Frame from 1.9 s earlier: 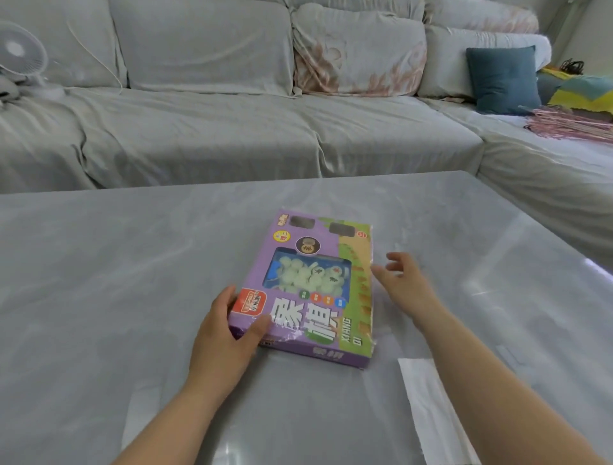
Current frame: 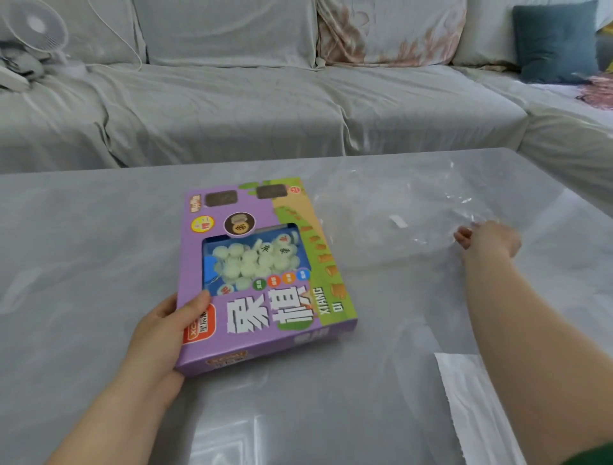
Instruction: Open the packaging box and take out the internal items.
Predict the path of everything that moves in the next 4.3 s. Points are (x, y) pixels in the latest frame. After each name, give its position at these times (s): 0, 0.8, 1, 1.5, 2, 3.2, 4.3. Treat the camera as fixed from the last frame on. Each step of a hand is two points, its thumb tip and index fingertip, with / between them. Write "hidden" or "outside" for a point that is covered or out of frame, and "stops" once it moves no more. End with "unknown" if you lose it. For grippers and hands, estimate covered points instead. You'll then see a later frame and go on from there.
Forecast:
purple cardboard chess box: (259, 271) (247, 306) (252, 314) (251, 307) (245, 307) (240, 304) (230, 300)
clear plastic wrapper: (407, 206) (388, 213) stops
blue plastic case of chess pieces: (256, 260) (248, 285) (250, 292) (246, 285) (247, 284) (241, 281) (235, 285)
left hand: (213, 292)/(209, 288) (209, 322)/(207, 316) (214, 321)/(184, 305) (212, 312)/(199, 294) (213, 309)/(199, 292) (201, 362)/(194, 320) (211, 374)/(225, 347)
right hand: (478, 228)/(470, 226) (304, 372)/(302, 342) (290, 366)/(281, 349) (290, 355)/(271, 331) (276, 370)/(268, 335) (277, 339)/(268, 317) (335, 332)/(326, 319)

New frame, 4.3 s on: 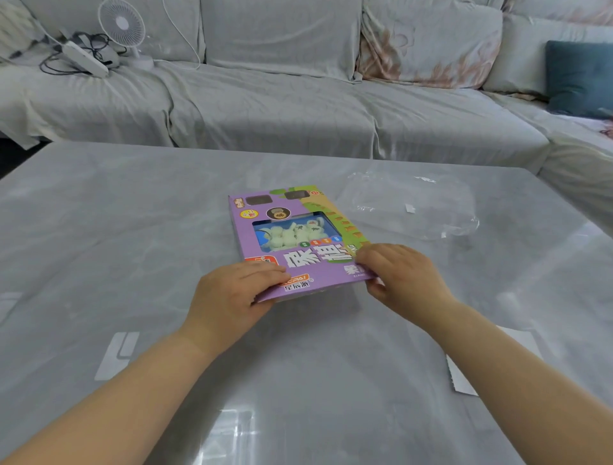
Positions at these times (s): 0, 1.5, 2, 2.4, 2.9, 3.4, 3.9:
purple cardboard chess box: (295, 240) (305, 243) (308, 241) (307, 234) (305, 228) (304, 233) (312, 232)
clear plastic blister tray: hidden hidden (336, 286) (342, 285) (341, 325) (346, 335) (341, 330)
blue plastic case of chess pieces: (295, 234) (299, 243) (301, 238) (298, 235) (333, 289) (338, 300) (337, 300)
folded white instruction manual: hidden hidden hidden hidden (346, 297) (353, 310) (352, 311)
twisted metal puzzle piece: hidden hidden hidden hidden (318, 223) (321, 231) (328, 231)
left hand: (284, 281)/(290, 270) (325, 278)/(323, 275) (323, 266)/(324, 260) (330, 269)/(329, 258) (327, 268)/(327, 254) (321, 292)/(320, 267) (296, 280)/(307, 257)
right hand: (366, 273)/(358, 268) (381, 281)/(395, 273) (331, 289)/(325, 288) (334, 289)/(337, 290) (376, 339)/(379, 346) (412, 308)/(420, 301) (383, 285)/(381, 294)

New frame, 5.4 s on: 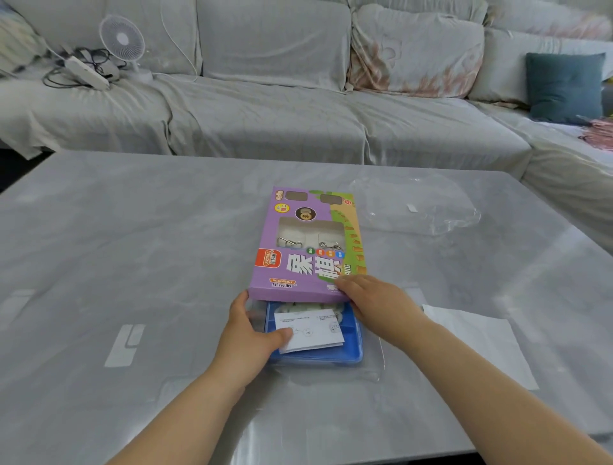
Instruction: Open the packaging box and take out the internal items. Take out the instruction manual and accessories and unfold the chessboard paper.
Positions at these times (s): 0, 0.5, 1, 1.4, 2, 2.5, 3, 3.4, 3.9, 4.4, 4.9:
purple cardboard chess box: (310, 242) (309, 238) (304, 214) (319, 214) (325, 210) (339, 204) stops
clear plastic blister tray: (316, 340) (309, 339) (255, 351) (248, 352) (256, 346) (274, 346) (282, 367) (283, 364) (283, 365) (280, 362) (261, 362)
blue plastic case of chess pieces: (312, 314) (307, 322) (251, 345) (238, 353) (240, 339) (262, 346) (277, 366) (278, 362) (276, 360) (277, 361) (258, 360)
folded white instruction manual: (309, 330) (305, 340) (229, 359) (204, 355) (210, 335) (231, 334) (238, 365) (239, 369) (233, 358) (382, 280) (401, 291)
looped metal ring puzzle: (289, 244) (284, 252) (279, 262) (288, 275) (297, 277) (308, 277) (306, 283) (304, 280) (305, 279) (306, 279) (277, 276)
twisted metal puzzle piece: (329, 245) (324, 264) (317, 286) (321, 311) (324, 314) (334, 314) (344, 314) (343, 306) (344, 307) (346, 306) (318, 294)
left hand: (289, 328)/(254, 286) (275, 342)/(268, 320) (209, 363)/(225, 337) (193, 344)/(205, 317) (220, 299)/(202, 269) (258, 324)/(234, 271) (259, 334)/(234, 334) (250, 327)/(237, 340) (218, 325)/(221, 306) (256, 313)/(238, 287) (232, 320)/(215, 332)
right hand: (347, 294)/(326, 269) (351, 305)/(345, 277) (344, 252)/(335, 242) (359, 251)/(353, 244) (345, 279)/(340, 255) (368, 244)/(361, 223) (344, 327)/(369, 294) (350, 307)/(367, 281) (259, 378)/(256, 369) (406, 280)/(400, 288) (382, 301)/(386, 275)

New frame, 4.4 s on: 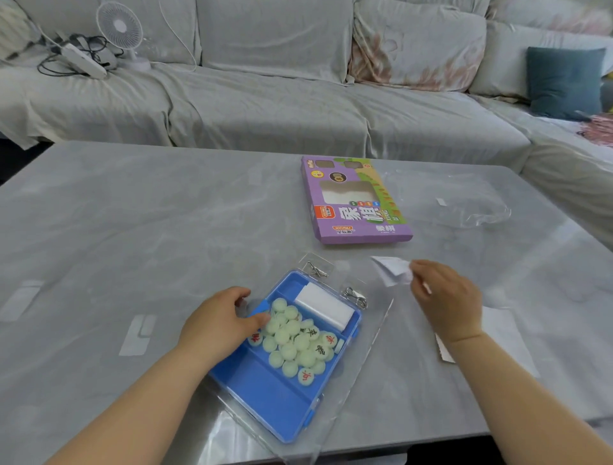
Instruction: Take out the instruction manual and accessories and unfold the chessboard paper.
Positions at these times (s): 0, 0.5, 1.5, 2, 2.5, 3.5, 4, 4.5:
clear plastic blister tray: (292, 350) (275, 350) (270, 335) (267, 332) (277, 328) (300, 325) (300, 325) (310, 315)
blue plastic case of chess pieces: (288, 349) (271, 348) (280, 333) (287, 323) (294, 309) (297, 280) (214, 273) (169, 268)
folded white instruction manual: (394, 270) (413, 281) (418, 280) stops
looped metal ring puzzle: (315, 270) (288, 267) (231, 262) (230, 263) (230, 263) (220, 285) (215, 295) (243, 283)
twisted metal puzzle piece: (355, 296) (329, 285) (273, 257) (272, 253) hidden hidden hidden (273, 250)
left hand: (268, 303)/(249, 278) (244, 310)/(228, 321) (245, 331)/(235, 338) (249, 331)/(243, 339) (247, 329)/(241, 338) (196, 279)/(219, 286) (168, 290)/(158, 263) (130, 292)/(116, 264)
right hand: (415, 271)/(408, 279) (390, 291)/(394, 266) (239, 325)/(263, 268) (253, 314)/(254, 265) (259, 315)/(246, 282) (326, 303)/(294, 276) (349, 271)/(365, 243) (370, 291)/(366, 282)

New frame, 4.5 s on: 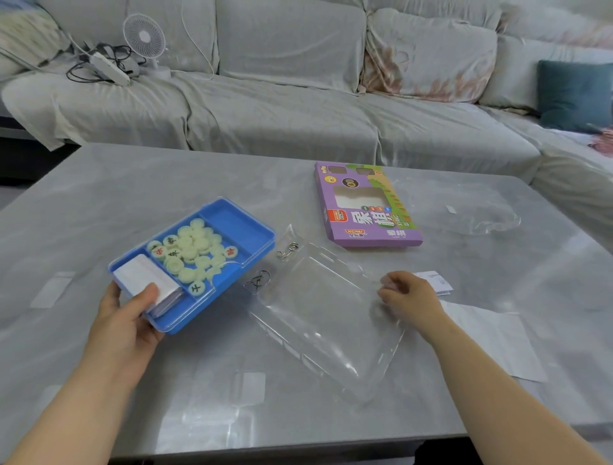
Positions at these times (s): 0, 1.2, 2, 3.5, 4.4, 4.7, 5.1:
clear plastic blister tray: (324, 312) (500, 288) (507, 291) stops
blue plastic case of chess pieces: (193, 263) (269, 285) (266, 283) (277, 273) stops
looped metal ring puzzle: (260, 280) (450, 242) (447, 243) (375, 271) stops
twisted metal puzzle piece: (288, 250) (481, 244) hidden (486, 244) (484, 238) (492, 225) (414, 243)
left hand: (158, 283)/(146, 256) (241, 283)/(238, 260) (240, 268)/(237, 250) (350, 279)/(331, 297) (389, 298)/(377, 313) (389, 298)/(377, 311) (362, 293)/(361, 294)
right hand: (380, 292)/(377, 284) (551, 322)/(554, 317) (446, 240)/(445, 245) (377, 258)/(372, 259) (482, 251)/(491, 247) (489, 234)/(486, 239) (412, 245)/(406, 246)

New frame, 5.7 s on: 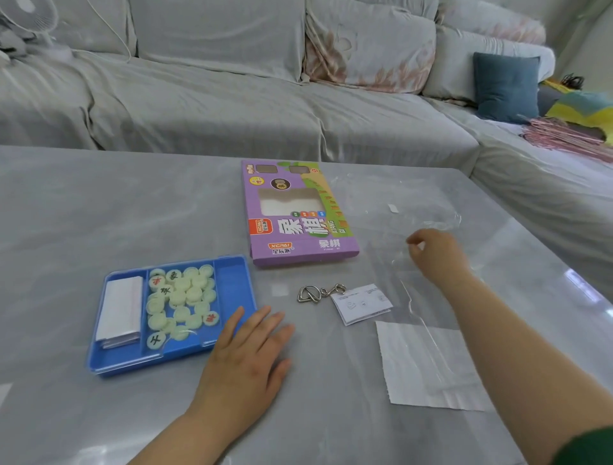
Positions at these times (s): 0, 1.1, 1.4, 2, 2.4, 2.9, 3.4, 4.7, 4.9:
blue plastic case of chess pieces: (172, 313) (172, 313) (183, 307) (184, 308) (165, 314) (165, 344) (160, 353) (150, 353) (150, 352)
small metal bar with ring ends: hidden (375, 247) (300, 317) (303, 327) stops
left hand: (289, 342)/(286, 326) (279, 336)/(283, 330) (154, 361)/(161, 335) (112, 374)/(109, 361) (105, 355)/(116, 364) (127, 362)/(93, 326) (107, 403)/(68, 353) (191, 446)/(149, 384) (197, 431)/(169, 393)
right hand: (413, 242)/(405, 238) (388, 249)/(376, 245) (306, 322)/(299, 333) (185, 364)/(199, 343) (185, 331)/(199, 298) (197, 331)/(220, 284) (200, 333)/(210, 316) (208, 343)/(201, 353) (210, 342)/(200, 352)

